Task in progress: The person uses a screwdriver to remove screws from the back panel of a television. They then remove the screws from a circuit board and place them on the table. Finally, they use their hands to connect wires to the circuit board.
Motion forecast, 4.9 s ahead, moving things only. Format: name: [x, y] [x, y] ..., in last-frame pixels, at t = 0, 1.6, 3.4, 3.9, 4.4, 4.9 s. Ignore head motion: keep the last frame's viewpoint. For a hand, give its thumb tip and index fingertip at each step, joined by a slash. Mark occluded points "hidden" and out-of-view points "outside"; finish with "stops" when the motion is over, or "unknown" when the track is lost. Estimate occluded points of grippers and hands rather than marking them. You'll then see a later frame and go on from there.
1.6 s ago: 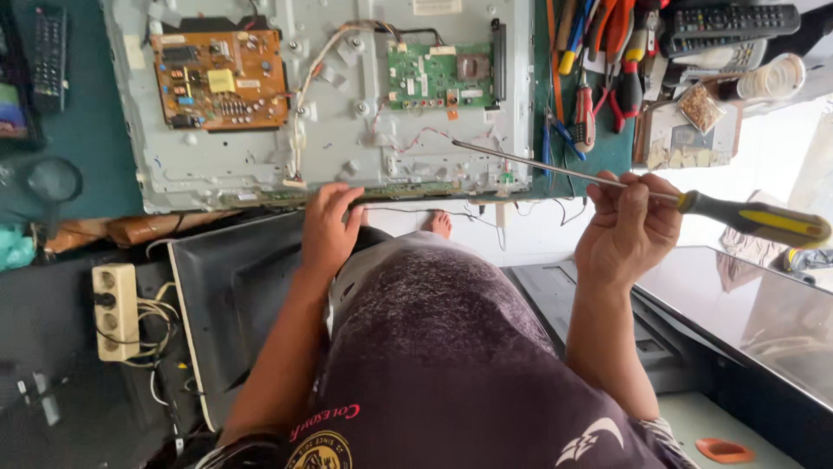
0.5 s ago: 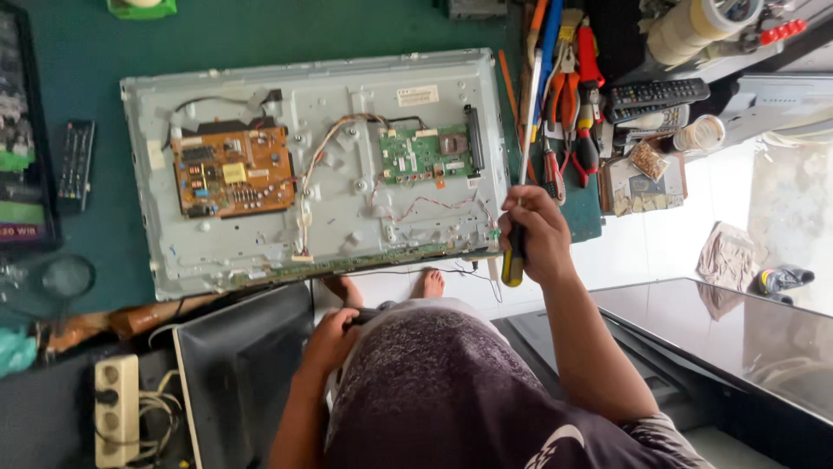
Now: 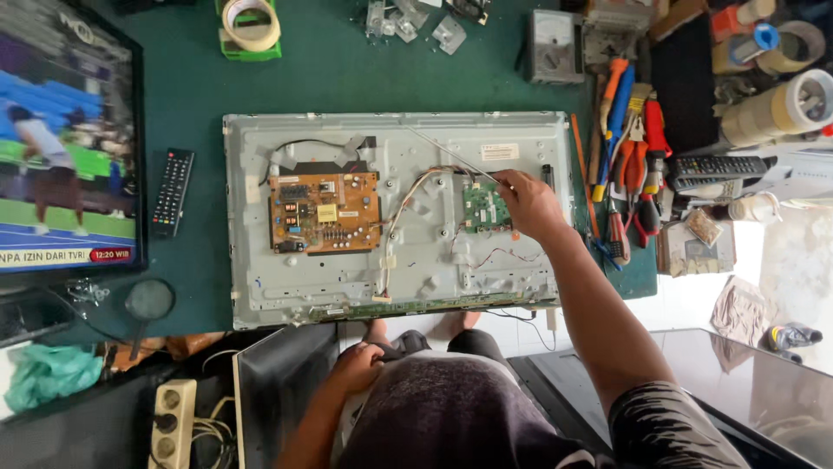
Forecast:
long screwdriver with black and yellow handle: [492, 179] [422, 200] stops
thin metal tweezers: hidden hidden hidden outside [543, 236] [542, 332]
right hand: [500, 185]/[494, 176] [544, 412]/[527, 397] outside outside [566, 248]/[554, 236] [547, 333]/[547, 324]

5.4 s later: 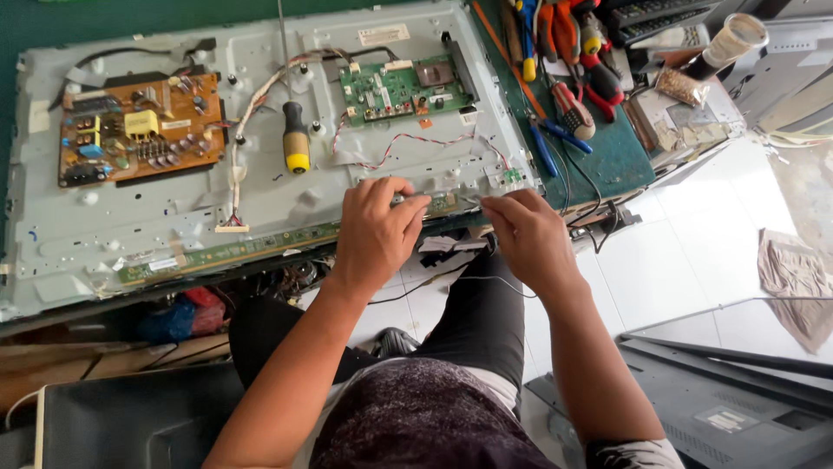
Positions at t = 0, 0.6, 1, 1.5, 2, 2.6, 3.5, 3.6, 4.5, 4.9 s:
thin metal tweezers: [478, 202] [478, 182] [532, 180] [488, 205] [473, 204] [470, 198] [468, 198] [466, 193] [465, 208] [463, 208]
left hand: [421, 204]/[425, 200] [430, 184]/[430, 173] [434, 183]/[433, 183] [423, 170]/[435, 163] [443, 192]/[448, 186] [452, 187]/[447, 192] [410, 165]/[409, 166] [413, 165]/[422, 159] [435, 199]/[437, 196] [436, 199]/[438, 197]
right hand: [488, 207]/[483, 199] [483, 186]/[482, 178] [525, 186]/[543, 173] [486, 211]/[497, 212] [479, 209]/[480, 203] [473, 205]/[475, 199] [476, 201]/[476, 199] [475, 196]/[475, 196] [474, 212]/[472, 209] [473, 210]/[467, 204]

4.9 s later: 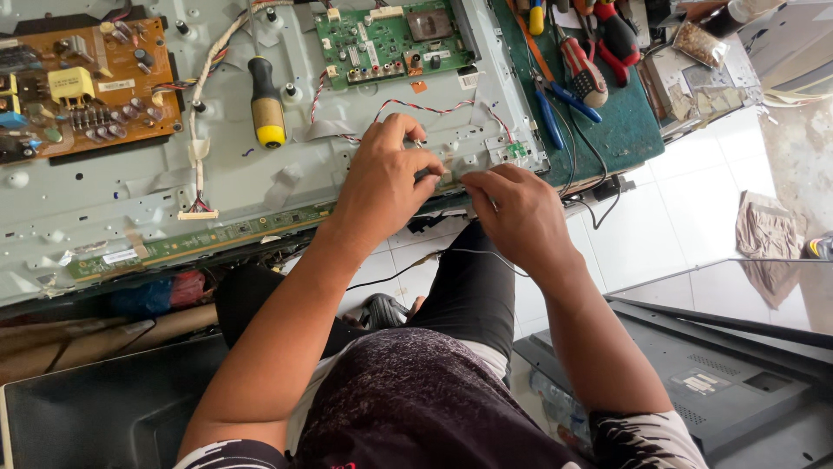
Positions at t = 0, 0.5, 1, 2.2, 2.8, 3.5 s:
thin metal tweezers: [461, 184] [456, 183] [457, 183] hidden [459, 164] [299, 224]
left hand: [430, 173]/[433, 172] [435, 171]/[441, 173] [430, 170]/[434, 170] [431, 174]/[435, 170] [225, 169]/[223, 151] [205, 337]/[206, 334]
right hand: [471, 187]/[464, 180] [470, 186]/[464, 182] [466, 187]/[462, 181] [475, 157]/[461, 143] [475, 174]/[468, 159] [312, 228]/[303, 219]

